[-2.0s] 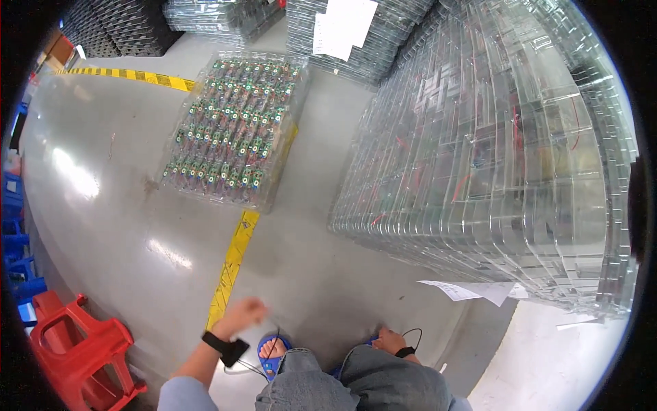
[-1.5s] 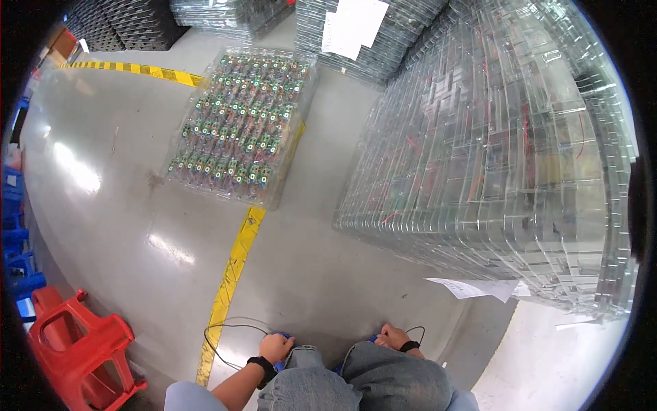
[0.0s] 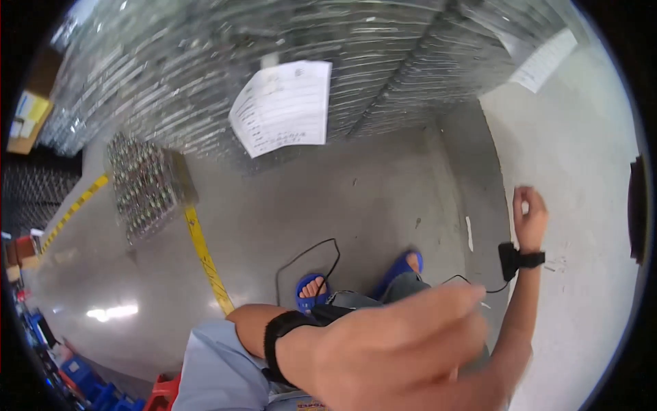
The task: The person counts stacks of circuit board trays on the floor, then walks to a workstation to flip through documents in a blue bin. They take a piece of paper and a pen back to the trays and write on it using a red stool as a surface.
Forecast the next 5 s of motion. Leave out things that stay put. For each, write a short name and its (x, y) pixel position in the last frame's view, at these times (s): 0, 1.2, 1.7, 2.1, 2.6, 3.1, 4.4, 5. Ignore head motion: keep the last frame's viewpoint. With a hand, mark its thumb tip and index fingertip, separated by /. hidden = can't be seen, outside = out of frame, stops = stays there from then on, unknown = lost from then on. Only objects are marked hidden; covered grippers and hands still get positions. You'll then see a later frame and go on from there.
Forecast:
tall stack of clear circuit board trays with paper label: (257, 82) (159, 119) (161, 103) (157, 94) (146, 95) (236, 85) hidden hidden
left hand: (471, 346)/(477, 348) (199, 201)/(198, 194) (202, 211)/(202, 206) (190, 221)/(190, 219) (202, 229)/(201, 221) (238, 409)/(238, 408) unknown
right hand: (513, 190)/(514, 191) (310, 171)/(311, 162) (304, 143)/(300, 150) (287, 142)/(286, 148) (299, 145)/(299, 148) (473, 274)/(472, 266) unknown

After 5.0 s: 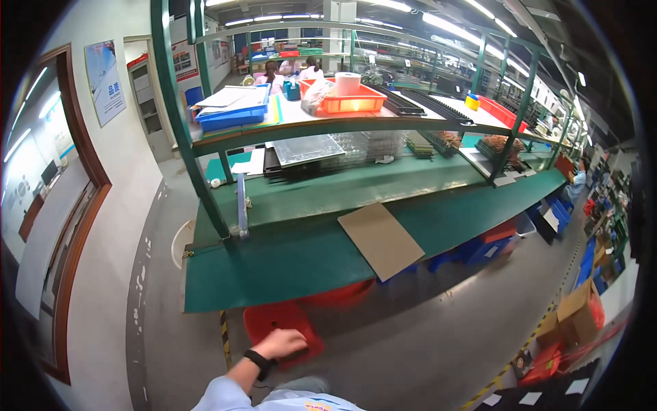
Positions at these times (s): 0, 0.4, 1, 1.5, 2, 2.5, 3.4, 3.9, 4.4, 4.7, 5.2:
bundle of documents with green board and brown folder: (232, 99) (232, 99) (232, 99) (232, 99) (234, 106) (230, 98) (237, 89) (242, 88) (253, 77) (259, 75) (246, 52)
left hand: (301, 345)/(302, 341) (274, 173)/(271, 165) (247, 122)/(243, 117) (230, 111)/(227, 101) (217, 118)/(228, 104) (216, 92)/(218, 86) (231, 88)/(233, 86) (231, 85)/(227, 82) (210, 108)/(206, 108) (233, 99)/(235, 95) (237, 67)/(236, 61)
right hand: (388, 408)/(391, 407) (512, 293)/(515, 294) (464, 136)/(465, 137) (346, 92)/(345, 87) (250, 107)/(242, 95) (247, 95)/(238, 86) (248, 89)/(240, 81) (253, 84)/(244, 79) (259, 69)/(256, 65) (267, 56)/(263, 51) (265, 51)/(256, 45)

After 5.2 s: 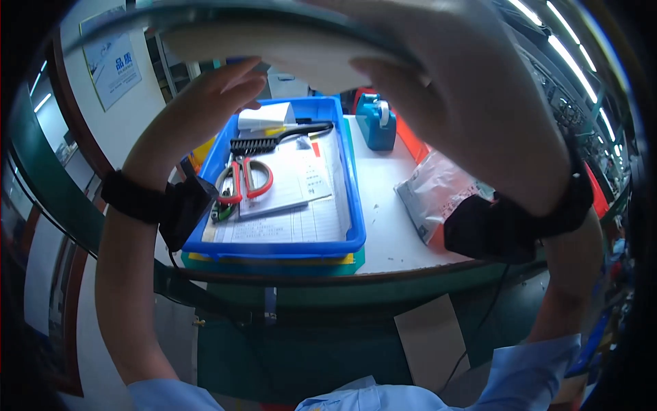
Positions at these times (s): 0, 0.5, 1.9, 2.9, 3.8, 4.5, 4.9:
bundle of documents with green board and brown folder: (282, 39) (275, 53) (348, 46) (410, 49) (396, 50) (280, 37) (244, 62)
white paper notepad: (275, 187) (275, 187) (275, 187) (275, 187) (275, 187) (273, 172) (258, 162)
black pen: hidden hidden hidden (305, 68) (264, 162) (284, 131) (180, 122)
left hand: (255, 86)/(258, 58) (251, 91)/(260, 72) (256, 111)/(262, 110) (297, 76)/(298, 68) (294, 209)/(291, 193) (284, 143)/(296, 118) (245, 125)/(251, 102)
right hand: (360, 66)/(319, 26) (350, 88)/(311, 57) (403, 67)/(378, 25) (458, 68)/(439, 31) (438, 51)/(405, 12) (329, 39)/(294, 18) (280, 94)/(259, 64)

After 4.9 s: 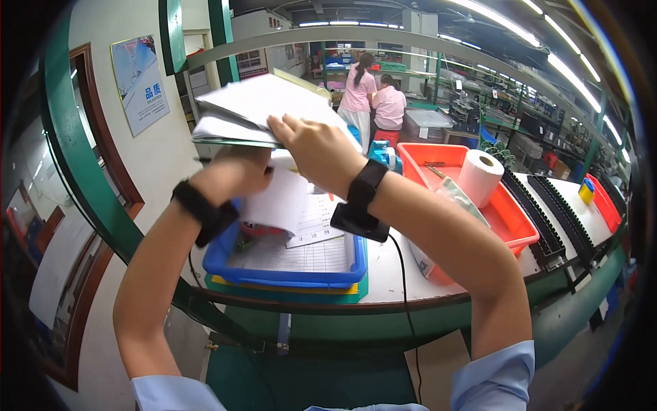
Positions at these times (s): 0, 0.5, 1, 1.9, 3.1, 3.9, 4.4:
bundle of documents with green board and brown folder: (262, 115) (292, 182) (267, 309) hidden hidden hidden hidden
white paper notepad: (275, 201) (180, 241) (238, 399) outside (338, 408) (329, 402) (327, 402)
black pen: (207, 160) (85, 199) outside outside (353, 404) (337, 403) (336, 403)
left hand: (264, 167)/(270, 147) (120, 198)/(155, 160) outside/(195, 391) outside outside outside/(321, 409) outside/(320, 410)
right hand: (294, 142)/(275, 115) (292, 221)/(285, 199) (383, 385)/(370, 340) (358, 407)/(358, 397) (333, 405)/(341, 402) (324, 403)/(327, 402) (322, 403)/(325, 401)

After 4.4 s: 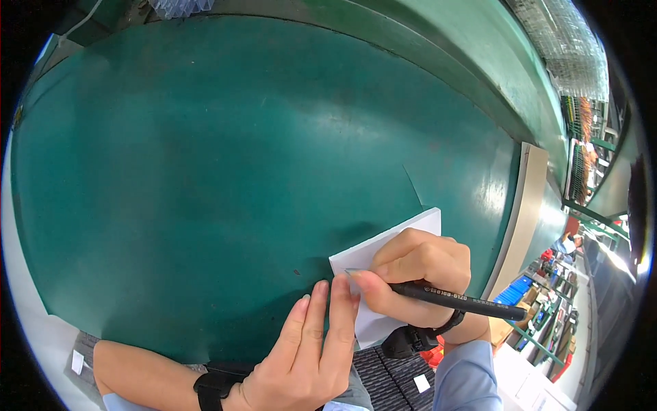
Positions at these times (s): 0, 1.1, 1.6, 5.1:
black pen: (441, 297) (444, 294) (428, 305) (444, 292)

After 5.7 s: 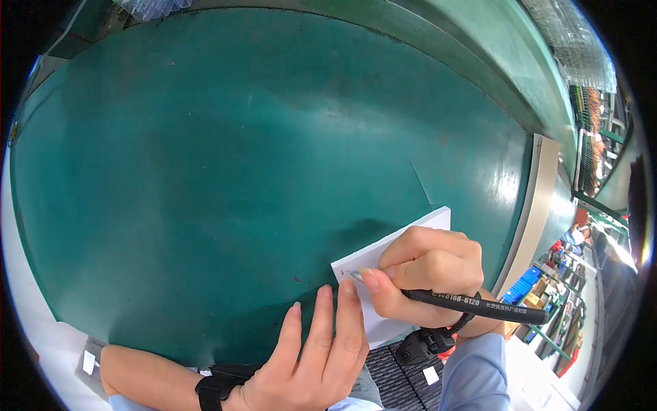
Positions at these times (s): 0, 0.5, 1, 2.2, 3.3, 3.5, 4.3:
white paper notepad: (388, 273) (370, 267) (411, 215) (231, 386) (83, 331) (69, 297) (84, 323)
black pen: (452, 301) (444, 280) (499, 230) hidden (97, 269) (85, 263) (48, 242)
red plastic stool: hidden hidden (180, 271) (263, 164) (70, 260) stops
left hand: (347, 343)/(347, 306) (355, 333)/(347, 290) (421, 282)/(419, 241) (234, 399)/(234, 390) (84, 338)/(82, 331) (70, 303)/(70, 300) (87, 322)/(92, 331)
right hand: (364, 272)/(397, 280) (368, 263)/(394, 266) (464, 165)/(452, 160) (368, 181)/(361, 175) (90, 270)/(98, 270) (55, 242)/(63, 242) (50, 251)/(53, 241)

